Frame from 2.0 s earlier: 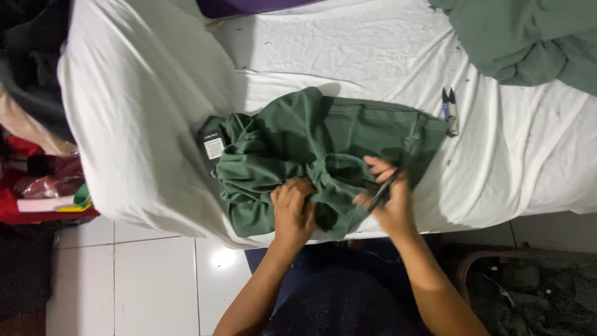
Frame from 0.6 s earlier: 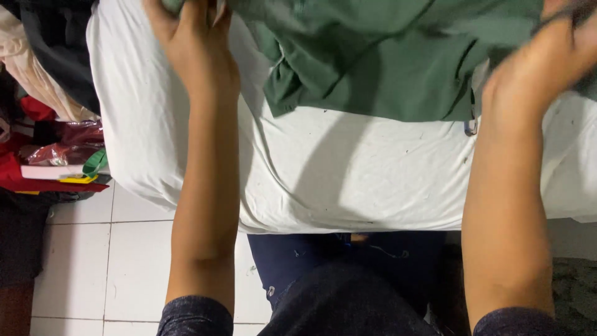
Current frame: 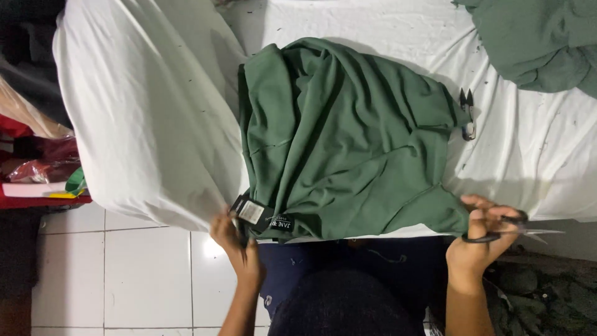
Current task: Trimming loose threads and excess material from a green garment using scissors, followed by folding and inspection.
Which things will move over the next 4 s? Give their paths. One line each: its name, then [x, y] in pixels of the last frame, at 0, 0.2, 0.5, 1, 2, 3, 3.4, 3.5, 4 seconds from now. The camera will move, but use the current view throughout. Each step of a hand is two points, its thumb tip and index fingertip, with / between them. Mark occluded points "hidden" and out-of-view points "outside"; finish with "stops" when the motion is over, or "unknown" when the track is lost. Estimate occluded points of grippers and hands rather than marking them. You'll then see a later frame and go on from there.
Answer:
black-handled scissors: [508, 231] [447, 189] [421, 216] [367, 204] [339, 166] [339, 173] [382, 188] stops
left hand: [251, 234]/[235, 212] [268, 195]/[234, 171] [269, 207]/[262, 200] [267, 172]/[246, 159] [294, 193]/[285, 181] [287, 211]/[273, 179] [222, 201]/[216, 198] [218, 205]/[217, 203] [285, 172]/[267, 141]
right hand: [474, 207]/[489, 207] [421, 184]/[453, 176] [412, 215]/[428, 209] [348, 218]/[371, 175] [324, 174]/[339, 163] [322, 181]/[341, 169] [365, 190]/[385, 186] stops

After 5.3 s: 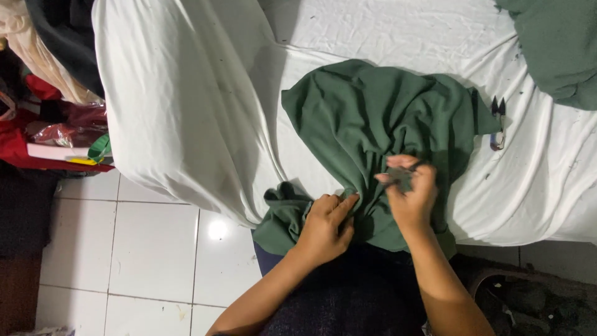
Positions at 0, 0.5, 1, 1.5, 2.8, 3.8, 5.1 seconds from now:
green garment with black label: [382, 149] [383, 153] [387, 152] [388, 155] [402, 170] [402, 181] [375, 152]
black-handled scissors: [399, 175] [373, 164] [385, 164] [385, 167] [430, 192] [432, 127] [420, 165]
left hand: [348, 218]/[356, 193] [335, 158]/[331, 149] [355, 253]/[347, 249] [313, 127]/[301, 130] [376, 230]/[370, 229] [390, 221]/[365, 169] [383, 233]/[393, 226]
right hand: [375, 172]/[401, 164] [359, 166]/[381, 155] [372, 167]/[395, 159] [373, 169]/[395, 160] [401, 196]/[422, 187] [424, 146]/[457, 113] [391, 164]/[423, 155]

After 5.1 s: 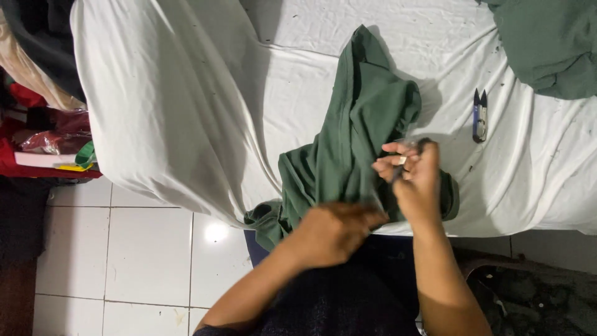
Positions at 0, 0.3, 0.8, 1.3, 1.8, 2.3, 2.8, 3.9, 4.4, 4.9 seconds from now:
green garment with black label: [359, 149] [365, 151] [350, 150] [352, 136] [360, 143] [358, 160] [352, 159] stops
black-handled scissors: [404, 161] [380, 160] [389, 116] [416, 136] [454, 186] [439, 199] [428, 164] [429, 216] [365, 185] [335, 161]
left hand: [368, 229]/[378, 222] [345, 206]/[329, 177] [302, 126]/[302, 105] [313, 129]/[310, 133] [240, 151]/[260, 143] [334, 183]/[310, 138] [325, 183]/[300, 142] [325, 168]/[322, 156] [302, 211]/[298, 212] [298, 197]/[296, 194]
right hand: [376, 161]/[407, 151] [362, 167]/[394, 152] [378, 117]/[402, 104] [399, 132]/[431, 130] [430, 173]/[458, 170] [407, 193]/[453, 176] [411, 161]/[432, 155] [403, 199]/[431, 200] [348, 179]/[365, 177] [325, 166]/[342, 154]

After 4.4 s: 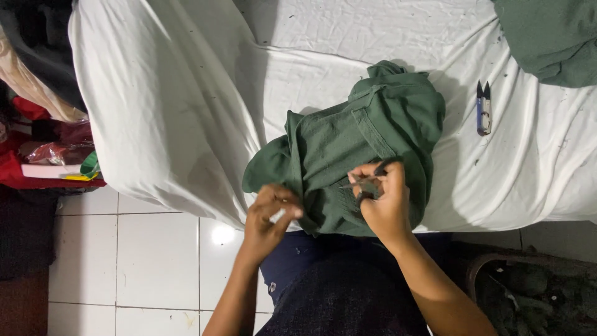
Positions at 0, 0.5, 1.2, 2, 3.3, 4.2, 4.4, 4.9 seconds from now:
green garment with black label: [350, 154] [351, 153] [351, 154] [343, 156] [342, 151] [356, 96] [345, 129] [342, 132]
black-handled scissors: [367, 182] [336, 159] [477, 238] [462, 139] [394, 154] [562, 83] [493, 97] [368, 175]
left hand: [304, 211]/[300, 212] [300, 198]/[298, 195] [326, 163]/[321, 157] [243, 116]/[248, 127] [329, 213]/[321, 214] [238, 69]/[247, 62] [248, 105]/[252, 102] [303, 162]/[300, 140]
right hand: [349, 177]/[366, 174] [326, 165]/[342, 152] [440, 225]/[466, 221] [434, 135]/[462, 130] [385, 158]/[406, 147] [479, 94]/[514, 82] [463, 108]/[499, 101] [361, 178]/[369, 168]

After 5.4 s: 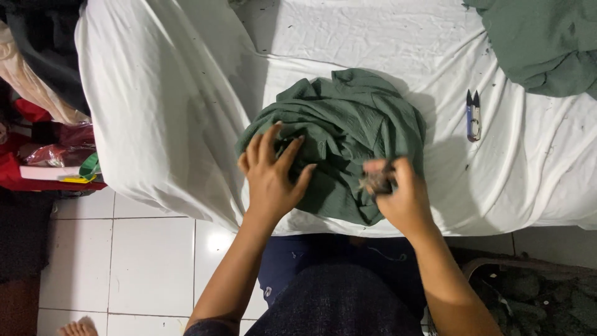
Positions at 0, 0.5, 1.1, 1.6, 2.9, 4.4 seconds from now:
green garment with black label: [336, 145] [340, 149] [338, 162] [339, 158] [342, 154] [334, 156]
black-handled scissors: [378, 179] [439, 117] [366, 166] [455, 149] [369, 169] [382, 158]
left hand: [312, 164]/[299, 139] [284, 137]/[291, 131] [318, 167]/[314, 148] [275, 143]/[276, 139] [256, 146]/[266, 150] [318, 191]/[301, 183]
right hand: [365, 182]/[377, 166] [408, 110]/[435, 102] [351, 170]/[376, 151] [417, 138]/[447, 137] [357, 170]/[377, 157] [345, 165]/[369, 152]

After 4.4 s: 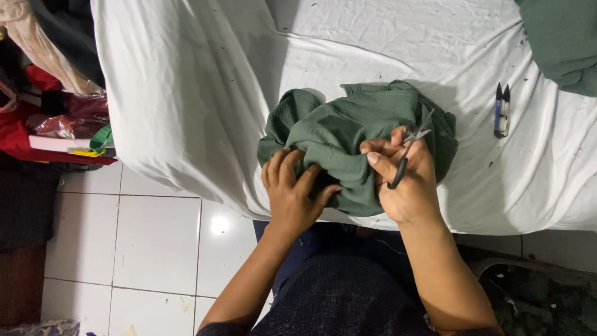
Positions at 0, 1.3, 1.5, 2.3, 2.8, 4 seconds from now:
green garment with black label: [356, 145] [357, 148] [358, 147] [340, 159] [347, 151] [339, 151]
black-handled scissors: [409, 149] [404, 176] [395, 180] [446, 165] [384, 191] [444, 175]
left hand: [337, 180]/[319, 171] [289, 159]/[283, 159] [332, 193]/[317, 181] [169, 179]/[169, 174] [343, 161]/[347, 124] [364, 161]/[370, 155]
right hand: [369, 155]/[395, 143] [376, 171]/[399, 168] [365, 178]/[387, 171] [418, 156]/[449, 151] [377, 181]/[389, 177] [420, 164]/[444, 160]

